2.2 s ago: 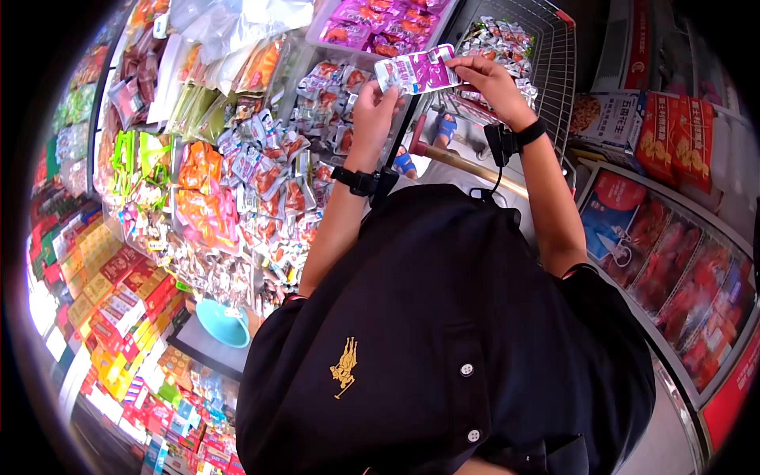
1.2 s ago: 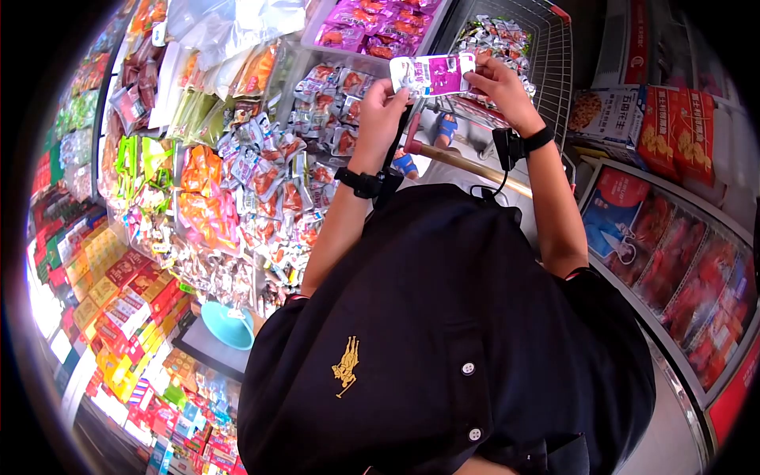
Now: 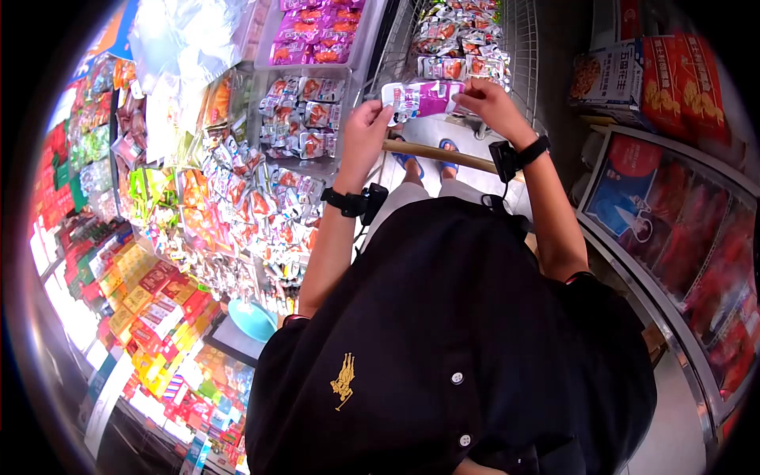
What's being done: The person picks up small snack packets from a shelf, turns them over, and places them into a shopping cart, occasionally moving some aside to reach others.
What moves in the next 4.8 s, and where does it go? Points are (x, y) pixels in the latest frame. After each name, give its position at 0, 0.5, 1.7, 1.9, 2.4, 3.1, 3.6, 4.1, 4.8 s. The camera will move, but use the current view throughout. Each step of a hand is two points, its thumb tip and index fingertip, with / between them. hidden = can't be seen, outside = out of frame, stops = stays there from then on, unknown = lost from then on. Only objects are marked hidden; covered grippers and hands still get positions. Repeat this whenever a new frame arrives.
white and purple snack packet: (424, 99) (453, 98) (459, 67) (459, 67) (459, 67) (459, 67) hidden hidden hidden
white snack packet with orange picture: hidden hidden hidden hidden hidden (292, 124) (318, 77) (425, 59) hidden
left hand: (392, 109)/(393, 107) (448, 108)/(453, 114) (327, 98)/(333, 92) (280, 118)/(283, 113) (279, 122)/(282, 120) (282, 135)/(285, 137) (310, 99)/(317, 100) (381, 59)/(380, 52) (313, 143)/(314, 141)
right hand: (459, 97)/(463, 100) (532, 110)/(520, 114) (517, 66)/(515, 58) (446, 20)/(436, 15) (271, 88)/(268, 91) (280, 110)/(283, 110) (341, 66)/(341, 61) (473, 60)/(486, 50) (314, 123)/(315, 120)

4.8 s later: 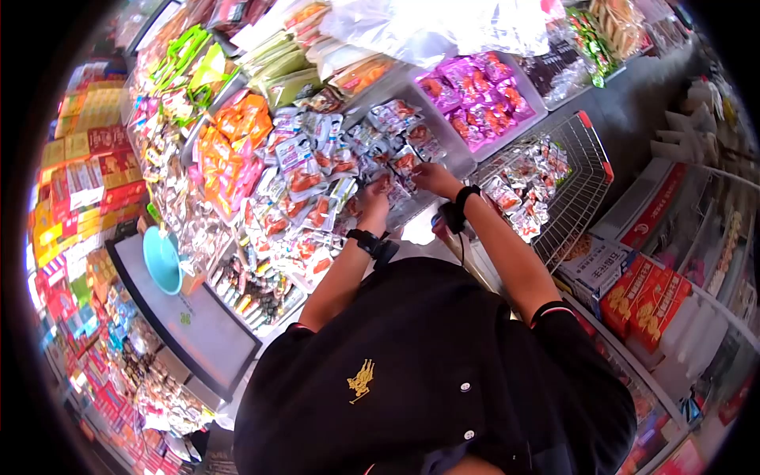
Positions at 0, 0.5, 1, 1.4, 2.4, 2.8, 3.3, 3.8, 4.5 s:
white snack packet with orange picture: hidden (382, 175) (418, 164) (500, 193) hidden hidden hidden hidden hidden
white snack packet with orange picture: hidden hidden hidden hidden hidden (404, 165) (406, 165) (445, 152) (533, 213)
left hand: (388, 186)/(386, 181) (388, 181)/(393, 177) (399, 164)/(394, 160) (493, 171)/(493, 171) (397, 160)/(402, 158) (389, 173)/(393, 180) (406, 171)/(412, 174) (416, 166)/(419, 163) (528, 209)/(525, 202)
right hand: (413, 178)/(412, 173) (380, 189)/(379, 183) (440, 168)/(436, 160) (523, 208)/(523, 198) (456, 158)/(453, 151) (409, 175)/(415, 174) (408, 176)/(417, 174) (457, 167)/(451, 165) (551, 231)/(550, 223)

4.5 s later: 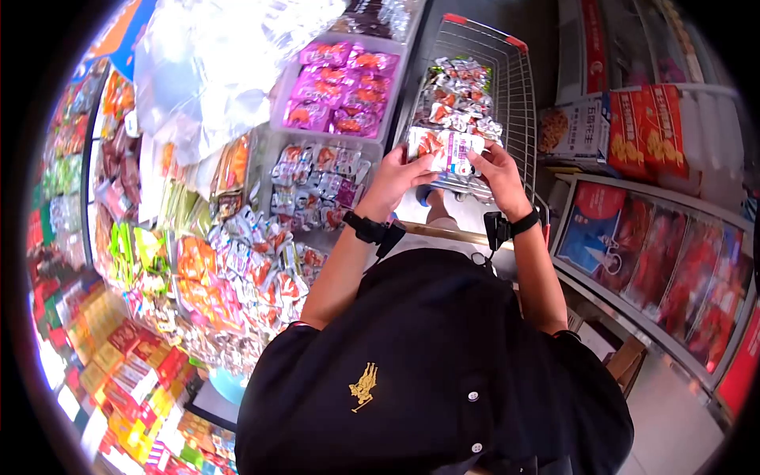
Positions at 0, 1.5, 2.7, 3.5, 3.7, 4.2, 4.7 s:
red and silver snack packet: hidden hidden hidden (343, 210) (340, 205) (391, 177) (435, 173)
left hand: (431, 156)/(428, 149) (406, 136)/(404, 130) (331, 204)/(333, 206) (333, 214)/(329, 213) (322, 210)/(319, 211) (394, 207)/(370, 180) (434, 179)/(427, 167)
right hand: (471, 155)/(469, 146) (492, 141)/(497, 134) (366, 186)/(364, 182) (346, 198)/(348, 188) (345, 185)/(354, 175) (414, 160)/(409, 148) (459, 170)/(460, 148)

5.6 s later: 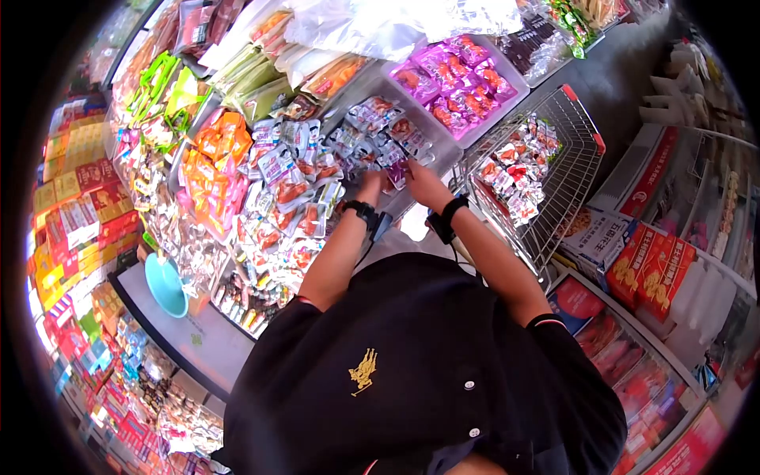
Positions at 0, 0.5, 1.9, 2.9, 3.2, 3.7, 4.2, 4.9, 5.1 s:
white and purple snack packet: (394, 169) (401, 163) (528, 194) (509, 185) hidden hidden hidden hidden hidden
white snack packet with orange picture: hidden hidden hidden hidden (413, 150) (420, 151) (452, 156) hidden hidden
left hand: (386, 173)/(389, 181) (399, 165)/(397, 171) (515, 173)/(509, 169) (447, 150)/(453, 148) (407, 147)/(409, 151) (414, 141)/(416, 143) (428, 149)/(427, 145) (482, 166)/(479, 160) (412, 134)/(399, 131)
right hand: (407, 173)/(403, 164) (406, 178)/(407, 165) (534, 211)/(527, 208) (511, 180)/(506, 172) (447, 156)/(442, 150) (433, 157)/(432, 149) (466, 168)/(465, 162) (547, 210)/(548, 207) (531, 191)/(532, 185)

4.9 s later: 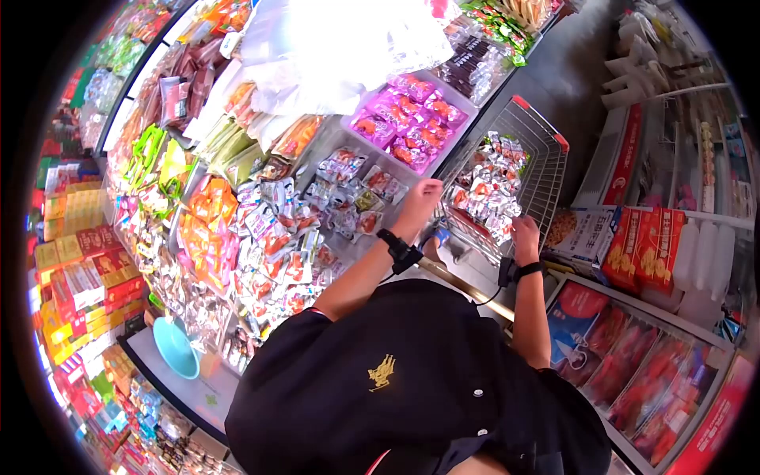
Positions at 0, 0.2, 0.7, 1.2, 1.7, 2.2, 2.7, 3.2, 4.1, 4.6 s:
white snack packet with orange picture: hidden (339, 166) (338, 166) (338, 162) (415, 186) (463, 213) hidden hidden hidden hidden
white snack packet with orange picture: hidden hidden hidden hidden (341, 165) (341, 165) (341, 165) (344, 164) (437, 215) (456, 223)
left hand: (440, 191)/(437, 186) (373, 176)/(363, 176) (327, 171)/(333, 175) (330, 160)/(330, 163) (387, 191)/(391, 189) (450, 224)/(445, 222) (373, 166)/(371, 166) (337, 166)/(341, 173) (427, 228)/(430, 221) (455, 224)/(455, 222)
right hand: (515, 218)/(516, 215) (493, 204)/(495, 198) (439, 186)/(436, 183) (441, 191)/(438, 186) (456, 185)/(446, 184) (487, 217)/(485, 206) (504, 224)/(505, 220) (474, 198)/(475, 192) (459, 210)/(457, 207) (476, 222)/(477, 216)

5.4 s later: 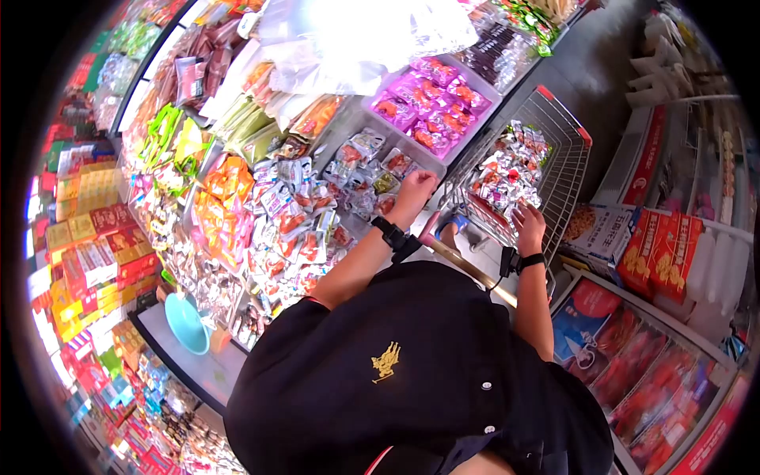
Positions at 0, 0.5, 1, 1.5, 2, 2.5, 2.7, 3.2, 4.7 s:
white snack packet with orange picture: hidden hidden (381, 194) (396, 191) (451, 217) (518, 253) (542, 253) hidden hidden
left hand: (433, 179)/(433, 176) (362, 187)/(366, 190) (365, 182)/(366, 184) (398, 204)/(397, 203) (439, 219)/(437, 208) (508, 255)/(498, 243) (530, 262)/(524, 248) (458, 249)/(438, 223) (359, 189)/(361, 188)
right hand: (523, 206)/(525, 202) (423, 179)/(419, 176) (424, 186)/(420, 183) (424, 180)/(422, 179) (459, 214)/(454, 207) (539, 255)/(539, 248) (558, 260)/(559, 249) (563, 266)/(560, 259) (363, 168)/(362, 166)

